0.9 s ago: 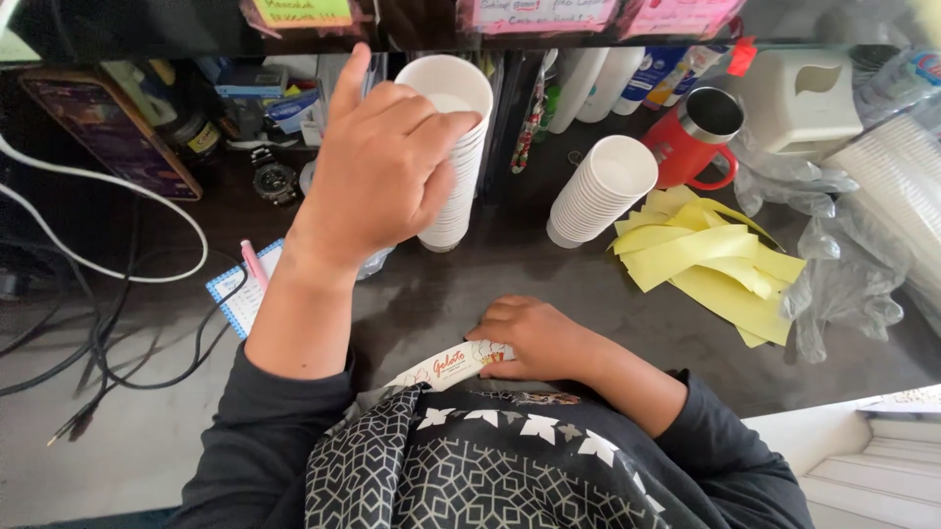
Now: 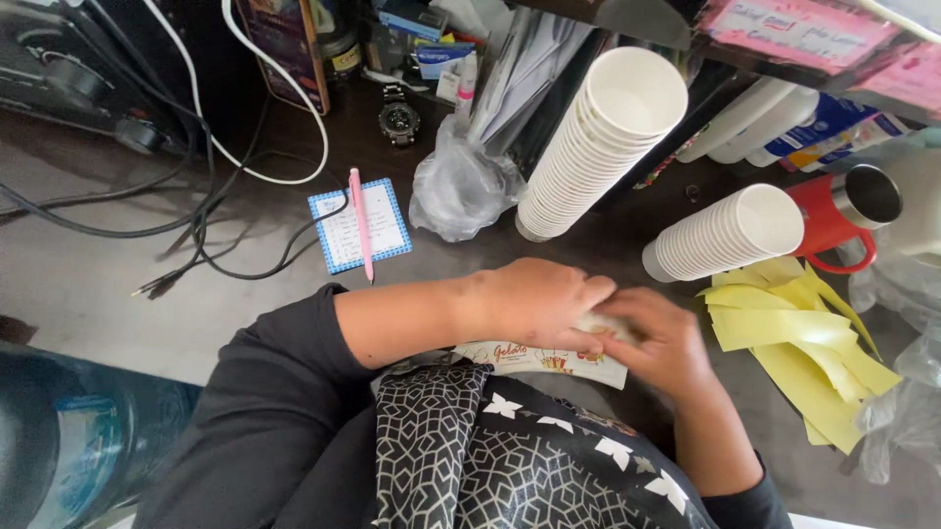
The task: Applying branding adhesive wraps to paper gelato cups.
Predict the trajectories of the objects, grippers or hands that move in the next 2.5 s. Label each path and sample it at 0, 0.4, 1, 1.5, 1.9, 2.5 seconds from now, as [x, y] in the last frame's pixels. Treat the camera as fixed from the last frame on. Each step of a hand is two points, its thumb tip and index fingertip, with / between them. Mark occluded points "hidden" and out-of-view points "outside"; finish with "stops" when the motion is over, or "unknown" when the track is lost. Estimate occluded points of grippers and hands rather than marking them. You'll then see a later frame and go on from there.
printed gelato cup wrap: [600, 323] [737, 252] [758, 191] [681, 188] [666, 198] [663, 205]
left hand: [607, 351]/[595, 298] [676, 260]/[661, 244] [730, 215]/[745, 215] [724, 198]/[713, 212] [740, 206]/[718, 222] [734, 214]/[714, 241]
right hand: [593, 345]/[600, 316] [808, 245]/[818, 243] [781, 238]/[786, 228] [732, 222]/[726, 212] [701, 228]/[709, 215] [707, 230]/[702, 225]

